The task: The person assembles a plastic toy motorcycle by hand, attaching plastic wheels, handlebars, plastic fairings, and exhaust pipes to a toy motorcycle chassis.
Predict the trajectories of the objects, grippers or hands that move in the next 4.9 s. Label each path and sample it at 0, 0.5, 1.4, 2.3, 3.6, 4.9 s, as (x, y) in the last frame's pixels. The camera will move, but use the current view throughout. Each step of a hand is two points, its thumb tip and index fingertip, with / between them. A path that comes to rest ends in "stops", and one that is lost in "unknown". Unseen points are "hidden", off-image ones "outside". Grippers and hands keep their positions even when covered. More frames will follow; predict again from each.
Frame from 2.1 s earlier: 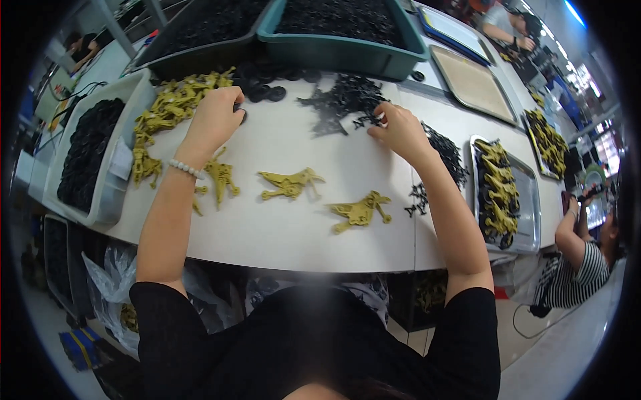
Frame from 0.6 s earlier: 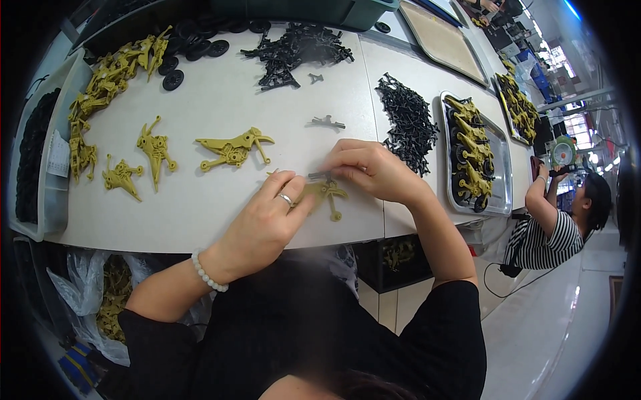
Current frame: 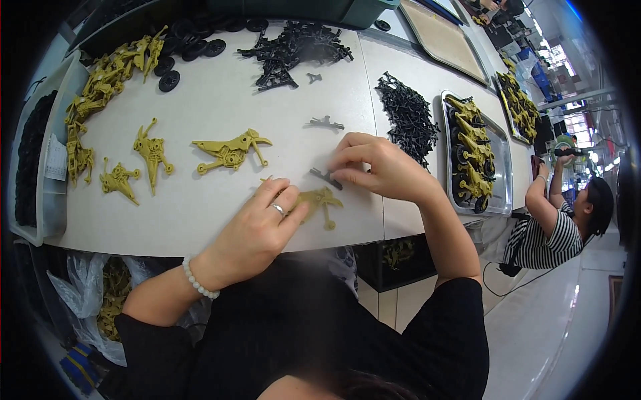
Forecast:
yellow motorcycle chassis half: (312, 199) (314, 203) (316, 205) (316, 202) (317, 205) (325, 194)
left hand: (280, 225)/(304, 202) (281, 227)/(305, 205) (284, 227)/(306, 206) (288, 226)/(306, 205) (284, 227)/(307, 206) (293, 221)/(312, 198)
right hand: (339, 177)/(334, 168) (342, 178)/(337, 170) (328, 196)/(329, 189) (328, 187)/(332, 182) (328, 195)/(328, 187) (337, 140)/(335, 136)

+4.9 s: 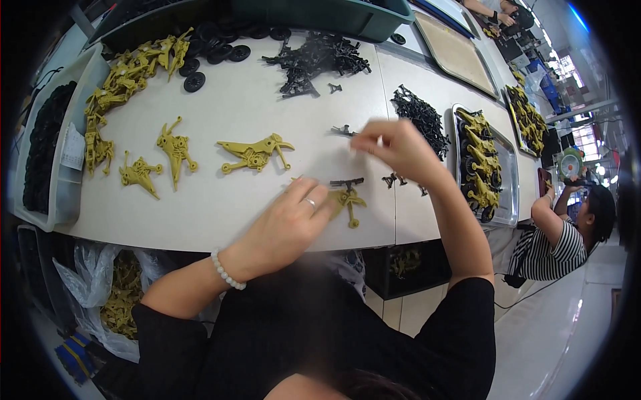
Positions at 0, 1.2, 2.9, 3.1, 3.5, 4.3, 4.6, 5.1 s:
yellow motorcycle chassis half: (340, 199) (332, 187) (329, 191) stops
black toy handlebar: (347, 183) (329, 170) (346, 171) stops
small black kickstand piece: hidden (343, 214) (337, 215) (337, 215) (337, 215) (329, 217) (335, 216) (334, 216)
black spoked toy wheel: (194, 82) (194, 82) (194, 82) (196, 81) (196, 84) (298, 202) (301, 208) (297, 205)
black spoked toy wheel: (238, 53) (238, 53) (238, 53) (239, 54) (297, 54) (357, 213) stops
left hand: (311, 223)/(329, 201) (317, 216)/(325, 194) (226, 157)/(221, 131) (200, 87)/(188, 75) (198, 91)/(193, 79) (299, 220)/(298, 200) (305, 222)/(302, 202) (235, 162)/(233, 134)
right hand: (354, 149)/(352, 144) (344, 220)/(352, 214) (310, 85)/(314, 74) (245, 64)/(252, 44) (286, 74)/(287, 45) (358, 228)/(356, 196) (361, 213)/(365, 182) (276, 149)/(269, 134)

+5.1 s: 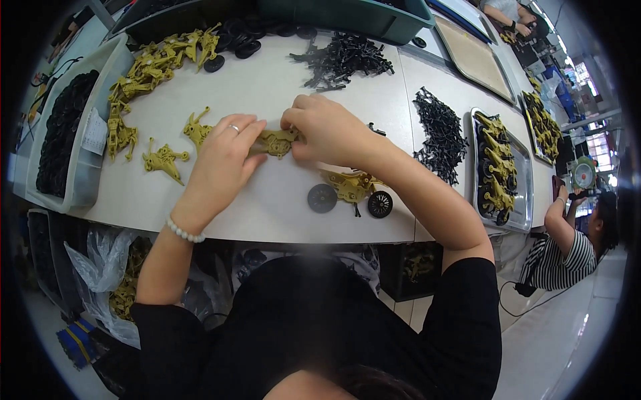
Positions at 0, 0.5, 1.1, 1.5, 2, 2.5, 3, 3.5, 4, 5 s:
yellow motorcycle chassis half: (351, 186) (351, 186) (349, 189) (347, 191) (349, 190) (349, 194) (341, 207) (342, 197) (337, 170) (325, 171)
yellow motorcycle fairing half: (274, 142) (356, 185) (348, 186) (345, 188) (347, 188) (346, 197) (340, 210) (341, 201) (340, 174) (329, 175)
black toy handlebar: (365, 166) (363, 166) (359, 166) (357, 167) (361, 166) (370, 175) (372, 185) (361, 172) (331, 135) (308, 142)
black spoked toy wheel: (322, 198) (322, 198) (319, 196) (318, 197) (319, 199) (319, 202) (313, 221) (323, 214) (333, 206) (335, 205)
black spoked toy wheel: (380, 204) (380, 204) (377, 205) (375, 206) (378, 203) (390, 193) (396, 203) (389, 196) (389, 157) (377, 152)
left hand: (261, 153)/(260, 126) (318, 203)/(325, 169) (320, 203)/(325, 174) (321, 206)/(325, 178) (321, 210)/(324, 181) (331, 214)/(331, 177) (344, 219)/(342, 193) (341, 212)/(339, 191) (343, 188)/(342, 172) (328, 193)/(327, 171)
right hand: (301, 143)/(294, 128) (383, 190)/(372, 172) (375, 191)/(364, 172) (373, 193)/(362, 175) (377, 182)/(383, 171) (365, 197)/(378, 178) (365, 206)/(361, 182) (364, 193)/(362, 179) (362, 187)/(354, 168) (345, 194)/(348, 174)

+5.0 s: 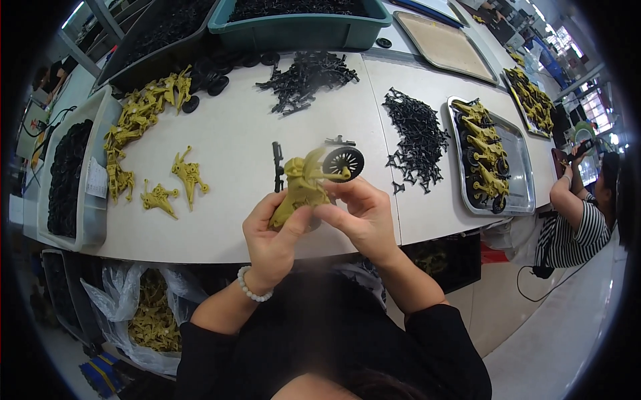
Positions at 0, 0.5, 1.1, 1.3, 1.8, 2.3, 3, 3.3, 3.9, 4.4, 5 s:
yellow motorcycle chassis half: (301, 190) (298, 200) (317, 208) (319, 209) (311, 198) (303, 196) (516, 129) (497, 129) (500, 128) hidden hidden
yellow motorcycle fairing half: (304, 193) (299, 204) (320, 212) (321, 213) (312, 202) (304, 200) (516, 131) (496, 131) (500, 130) hidden hidden
black toy handlebar: (277, 166) (267, 191) (301, 199) (303, 200) (289, 184) (281, 186) hidden hidden hidden hidden hidden
black spoked toy wheel: (309, 221) hidden hidden hidden hidden (314, 231) (503, 124) hidden hidden hidden hidden
black spoked toy wheel: (343, 164) (334, 185) (357, 197) (358, 199) (346, 188) (343, 180) (529, 151) (507, 144) hidden hidden hidden
yellow motorcycle body half with fork: (188, 174) (188, 174) (188, 174) (188, 174) (188, 174) (188, 174) (188, 174) (188, 174) (188, 174) (188, 174) (212, 167)
yellow motorcycle body half: hidden hidden hidden hidden hidden hidden hidden hidden hidden (188, 84) (163, 144)
black toy wheel: hidden hidden hidden hidden hidden hidden hidden hidden (212, 84) (200, 98) (187, 127)
left hand: (302, 211)/(299, 190) (305, 220)/(307, 196) (324, 230)/(324, 206) (327, 231)/(326, 209) (316, 218)/(318, 206) (314, 210)/(313, 202) (329, 222)/(320, 173) (289, 206)/(283, 176) (193, 165)/(181, 151) (204, 95)/(192, 89) (170, 150)/(166, 147)
right hand: (317, 210)/(319, 189) (317, 224)/(319, 196) (327, 223)/(331, 185) (328, 225)/(333, 191) (332, 213)/(328, 181) (322, 214)/(324, 202) (534, 138)/(530, 131) (510, 128)/(507, 128) (498, 79)/(497, 70) (213, 110)/(212, 102) (219, 162)/(214, 145)

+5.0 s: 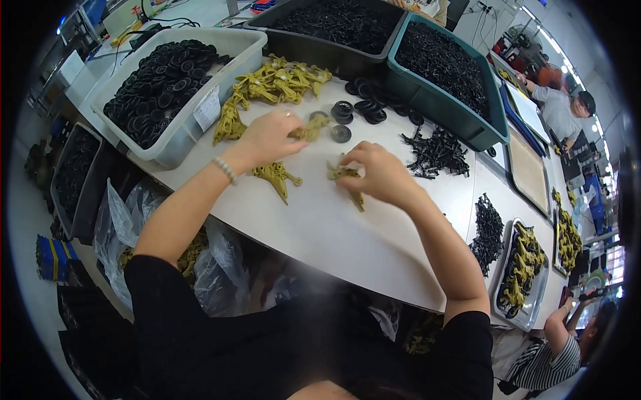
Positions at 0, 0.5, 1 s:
yellow motorcycle body half: hidden (309, 74) (330, 92)
left hand: (303, 136)/(297, 130) (287, 182)/(285, 154) (301, 158)/(305, 129)
right hand: (344, 177)/(344, 159) (318, 81)/(318, 72) (353, 111)/(355, 108)

